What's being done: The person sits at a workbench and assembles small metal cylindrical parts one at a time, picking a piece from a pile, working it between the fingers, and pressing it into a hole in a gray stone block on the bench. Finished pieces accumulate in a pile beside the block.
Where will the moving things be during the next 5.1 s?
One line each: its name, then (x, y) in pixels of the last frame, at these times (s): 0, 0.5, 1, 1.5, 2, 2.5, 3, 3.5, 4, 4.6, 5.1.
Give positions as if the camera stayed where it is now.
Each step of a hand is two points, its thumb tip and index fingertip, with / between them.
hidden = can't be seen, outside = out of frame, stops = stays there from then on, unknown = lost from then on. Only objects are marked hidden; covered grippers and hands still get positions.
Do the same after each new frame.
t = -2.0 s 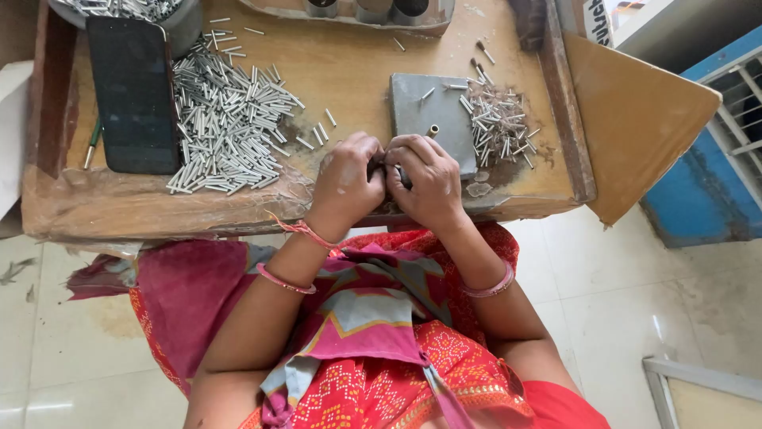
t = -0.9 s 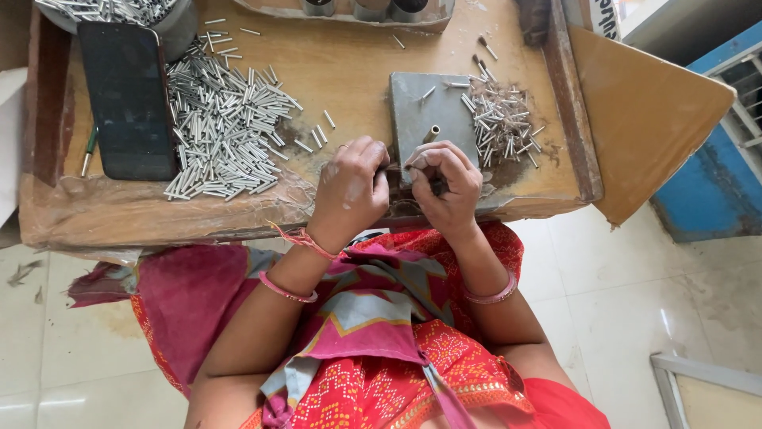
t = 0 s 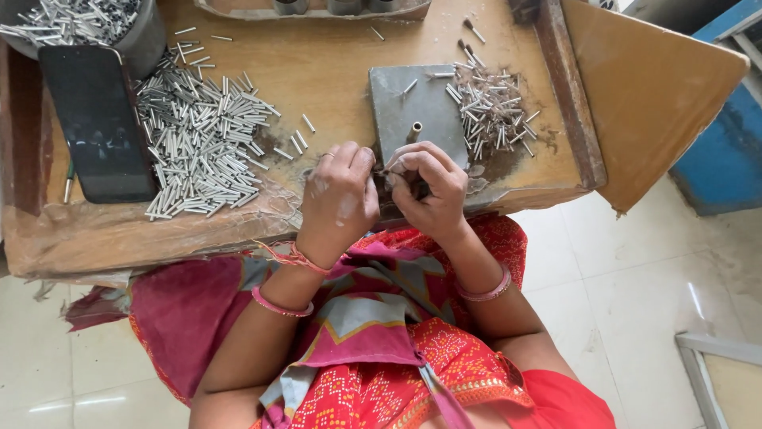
tuft of brown bristles: (382, 173) (382, 176) (385, 179) (423, 190) (428, 215) (417, 213) (422, 209) (419, 189) (416, 213) (433, 217) (431, 215)
small silver ferrule: (308, 123) (308, 123) (308, 123) (308, 123) (308, 123) (308, 123) (354, 152) (415, 191) (421, 202) (427, 214) (424, 214)
left hand: (368, 181)/(369, 163) (369, 184)/(371, 165) (372, 184)/(373, 164) (368, 173)/(370, 145) (413, 220)/(425, 216) (415, 215)/(412, 216) (312, 126)/(317, 119) (408, 197)/(411, 185) (408, 224)/(417, 201) (421, 223)/(413, 216) (416, 218)/(410, 213)
right hand: (396, 171)/(403, 164) (395, 174)/(403, 167) (395, 177)/(400, 169) (431, 189)/(430, 185) (434, 219)/(429, 215) (423, 217)/(428, 213) (422, 211)/(429, 205) (429, 192)/(425, 190) (432, 215)/(422, 200) (444, 218)/(444, 212) (442, 214)/(443, 210)

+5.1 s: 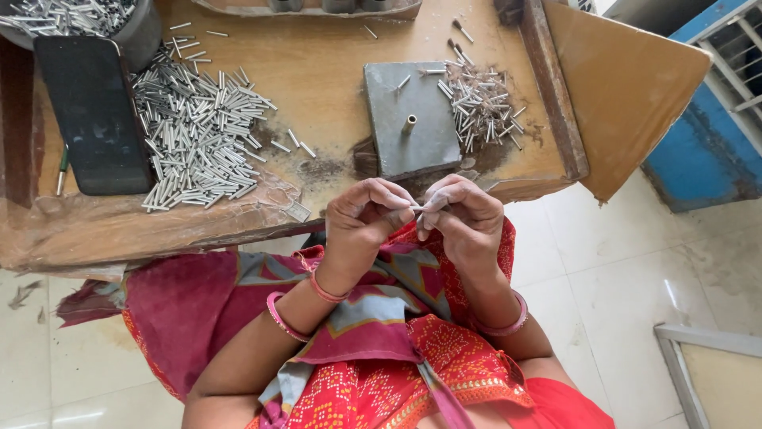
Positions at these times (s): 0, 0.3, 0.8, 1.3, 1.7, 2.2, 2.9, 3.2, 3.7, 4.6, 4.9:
tuft of brown bristles: (423, 210) (422, 213) (417, 208) (423, 217) (426, 221) (426, 224) (422, 226) (420, 226) hidden hidden (360, 155)
small silver ferrule: (416, 209) (417, 211) (412, 208) (418, 218) (420, 220) (419, 223) (416, 226) (416, 225) hidden hidden hidden
left hand: (408, 213)/(401, 208) (411, 218)/(403, 212) (411, 217)/(403, 211) (413, 217)/(409, 216) (420, 221)/(410, 223) (418, 228)/(407, 228) (419, 230)/(407, 230) (417, 228)/(404, 230) (419, 347)/(411, 350) (372, 142)/(369, 118) (349, 160)/(352, 144)
right hand: (433, 209)/(434, 204) (435, 211)/(434, 206) (428, 212)/(428, 206) (432, 216)/(433, 208) (431, 221)/(437, 215) (425, 224)/(432, 218) (423, 228)/(433, 224) (422, 225)/(429, 220) (443, 358)/(439, 329) (377, 168)/(367, 150) (372, 162)/(369, 152)

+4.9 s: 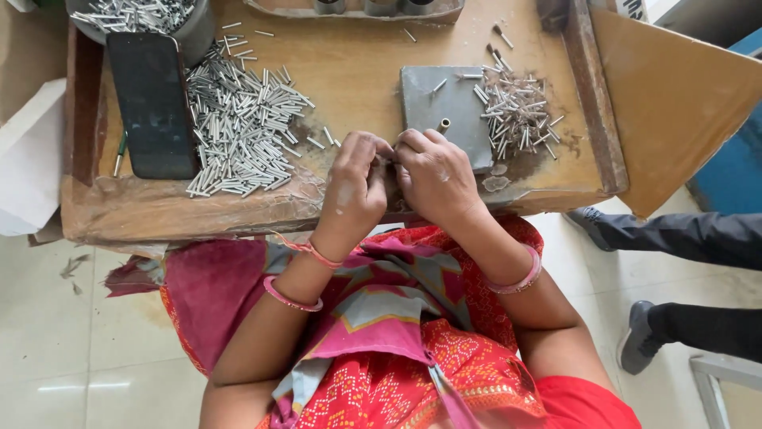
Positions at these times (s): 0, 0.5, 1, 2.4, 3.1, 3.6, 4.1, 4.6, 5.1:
small brass tube mold: (443, 125) (443, 125) (443, 125) (443, 125) (443, 125) (443, 125) (443, 125) (448, 146) (436, 144)
tuft of brown bristles: (391, 161) (398, 171) (427, 199) (432, 205) (423, 207) (382, 174) (418, 156) (450, 140) (444, 138)
small silver ferrule: hidden (391, 169) hidden (338, 155) stops
small silver ferrule: (337, 143) (337, 143) (337, 143) (428, 201) hidden hidden hidden hidden hidden
left hand: (380, 166)/(384, 150) (385, 173)/(384, 166) (418, 203)/(421, 200) (412, 214)/(427, 199) (411, 213)/(417, 207) (370, 168)/(365, 170) (440, 159)/(438, 147) (446, 149)/(439, 139) (444, 151)/(436, 142)
right hand: (402, 169)/(399, 159) (412, 167)/(413, 159) (434, 210)/(426, 201) (441, 205)/(436, 203) (430, 209)/(435, 204) (397, 184)/(397, 164) (457, 155)/(460, 149) (458, 134)/(456, 126) (456, 153)/(448, 124)

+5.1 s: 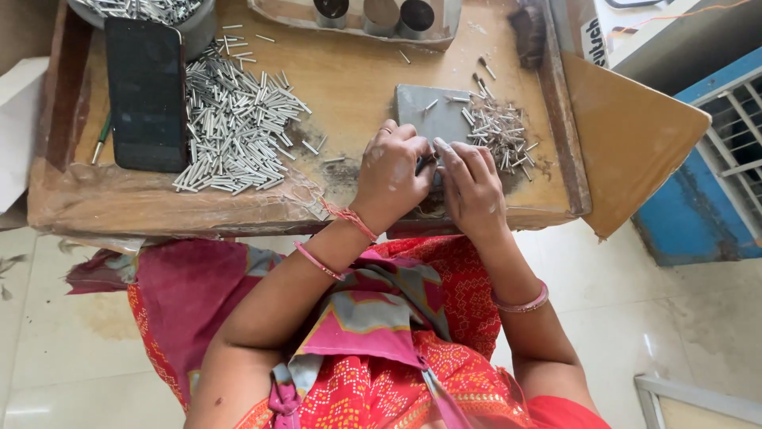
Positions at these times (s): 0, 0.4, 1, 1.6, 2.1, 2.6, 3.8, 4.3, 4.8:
tuft of brown bristles: (433, 154) (436, 153) (449, 196) (412, 220) (350, 193) (389, 225) (413, 214) hidden hidden
small silver ferrule: (335, 160) (335, 160) (335, 160) (335, 160) (335, 160) (335, 160) (407, 216) (410, 225) (413, 235)
left hand: (432, 166)/(425, 158) (430, 170)/(424, 160) (447, 205)/(439, 184) (403, 231)/(408, 222) (339, 195)/(334, 194) (386, 228)/(382, 232) (399, 221)/(403, 211) (399, 243)/(407, 222) (405, 250)/(414, 244)
right hand: (445, 169)/(438, 140) (443, 155)/(441, 134) (467, 191)/(465, 186) (422, 227)/(422, 219) (385, 201)/(385, 190) (389, 230)/(391, 221) (424, 213)/(417, 211) (423, 229)/(419, 222) (434, 249)/(435, 245)

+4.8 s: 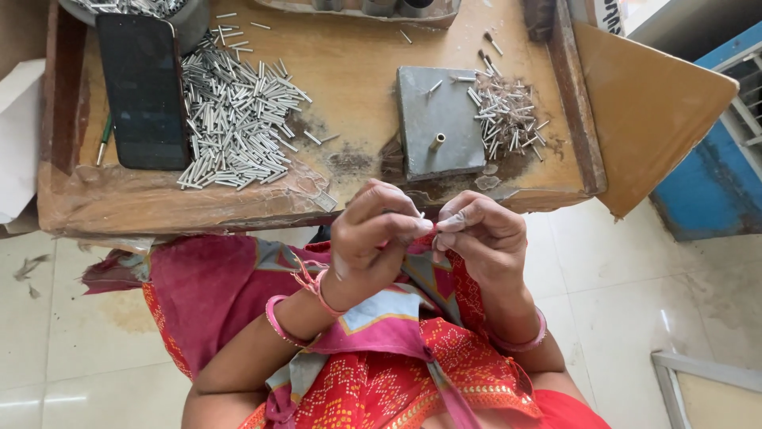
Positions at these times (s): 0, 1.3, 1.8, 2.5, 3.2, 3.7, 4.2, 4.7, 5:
tuft of brown bristles: hidden (429, 229) (451, 237) (442, 240) (442, 247) (440, 245) (430, 234) (434, 228) (433, 222)
small silver ferrule: (421, 217) (424, 229) (436, 235) (438, 240) (438, 245) (437, 243) (426, 231) (433, 223) (432, 216)
left hand: (414, 233)/(423, 226) (420, 235)/(414, 232) (425, 236)/(418, 233) (432, 240)/(425, 241) (436, 248)/(426, 245) (439, 246)/(427, 248) (428, 240)/(418, 237) (432, 233)/(420, 233) (432, 228)/(418, 227)
right hand: (444, 230)/(446, 226) (438, 233)/(445, 229) (441, 248)/(455, 217) (446, 237)/(450, 233) (442, 245)/(451, 240) (442, 247)/(450, 245) (432, 243)/(440, 237) (437, 234)/(444, 227) (435, 227)/(443, 221)

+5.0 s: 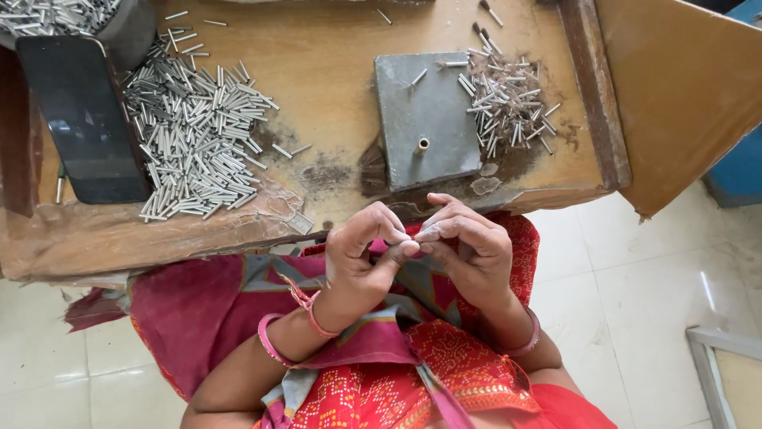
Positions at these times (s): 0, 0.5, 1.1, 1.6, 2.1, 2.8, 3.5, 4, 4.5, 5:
tuft of brown bristles: (416, 241) (424, 274) (399, 237) hidden hidden hidden hidden hidden hidden hidden
small silver ferrule: (411, 240) (420, 272) (394, 232) hidden hidden hidden hidden hidden hidden hidden
left hand: (416, 247)/(399, 247) (420, 272)/(400, 268) (394, 229)/(386, 238) (347, 204)/(337, 211) (373, 191)/(359, 186) (377, 186)/(375, 161) (373, 175)/(375, 165) (377, 173)/(383, 162) stops
right hand: (419, 246)/(427, 239) (431, 278)/(431, 266) (397, 249)/(403, 227) (453, 212)/(444, 211) (422, 213)/(424, 207) (427, 153)/(443, 116) (425, 142)/(411, 120) (433, 136)/(423, 113) (430, 138)/(416, 118) (434, 135)/(423, 112)

